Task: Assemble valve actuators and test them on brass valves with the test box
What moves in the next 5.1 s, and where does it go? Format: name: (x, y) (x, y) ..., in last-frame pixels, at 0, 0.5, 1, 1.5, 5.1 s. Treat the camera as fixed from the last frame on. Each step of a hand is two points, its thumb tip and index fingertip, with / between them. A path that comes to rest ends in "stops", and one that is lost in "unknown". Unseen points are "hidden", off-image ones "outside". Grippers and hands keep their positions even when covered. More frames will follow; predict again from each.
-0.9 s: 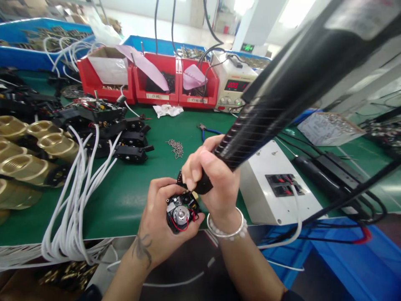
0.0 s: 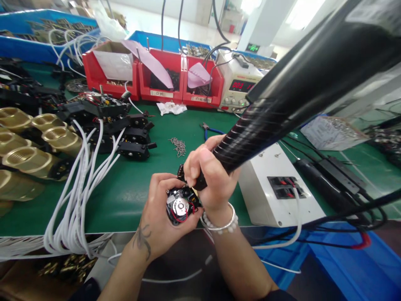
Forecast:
black valve actuator on brass valve: (182, 204) (194, 212) (195, 212) (195, 212) (198, 211)
black electric screwdriver: (294, 88) (250, 85) (242, 89) (240, 90) (318, 181)
left hand: (194, 204)/(184, 187) (204, 210)/(195, 182) (202, 212)/(197, 183) (203, 212)/(198, 181) (204, 210)/(200, 189)
right hand: (197, 148)/(205, 160) (199, 131)/(209, 145) (193, 138)/(203, 149) (189, 138)/(201, 151) (337, 122)/(264, 149)

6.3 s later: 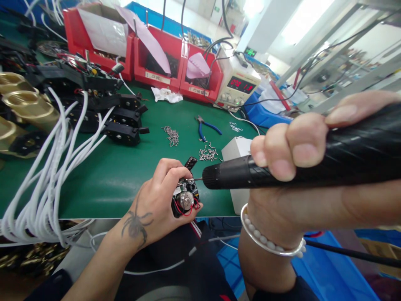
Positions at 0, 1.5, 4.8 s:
black valve actuator on brass valve: (186, 196) hidden (159, 169)
black electric screwdriver: (310, 161) hidden (332, 210)

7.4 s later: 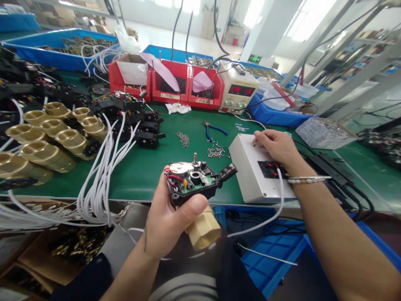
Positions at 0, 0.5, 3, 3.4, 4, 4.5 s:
black valve actuator on brass valve: (195, 196) (196, 192) hidden (195, 214) (207, 205) (208, 205)
left hand: (203, 185)/(194, 173) (182, 158)/(203, 181) unknown
right hand: (250, 132)/(253, 143) (249, 131)/(252, 143) (257, 133)/(255, 142) (254, 127)/(255, 143) (249, 140)/(251, 140) (249, 141)/(249, 141)

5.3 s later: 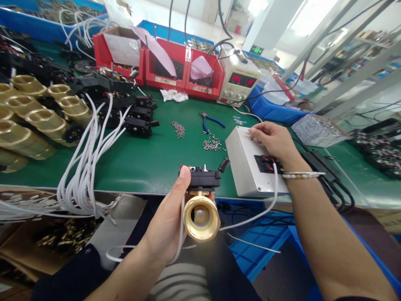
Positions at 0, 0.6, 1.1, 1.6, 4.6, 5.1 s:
black valve actuator on brass valve: (202, 199) (200, 199) (198, 199) (187, 175) (208, 193) (206, 192)
left hand: (188, 163)/(208, 185) (186, 165)/(207, 187) (183, 163)/(205, 184) (196, 180)/(175, 153) (215, 191)/(211, 174) (212, 191)/(211, 172)
right hand: (248, 131)/(248, 133) (247, 129)/(249, 133) (299, 113)/(291, 130) (325, 201)/(304, 207) unknown

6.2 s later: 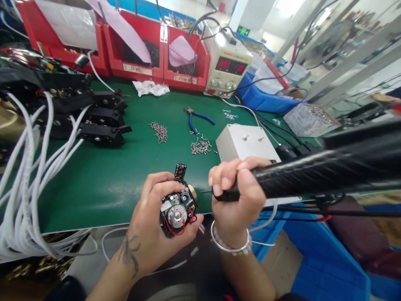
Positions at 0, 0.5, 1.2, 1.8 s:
black electric screwdriver: (313, 170) (284, 170) (267, 159) (259, 107)
right hand: (229, 167)/(238, 175) (219, 167)/(235, 176) (210, 153)/(228, 166) (194, 137)/(204, 153)

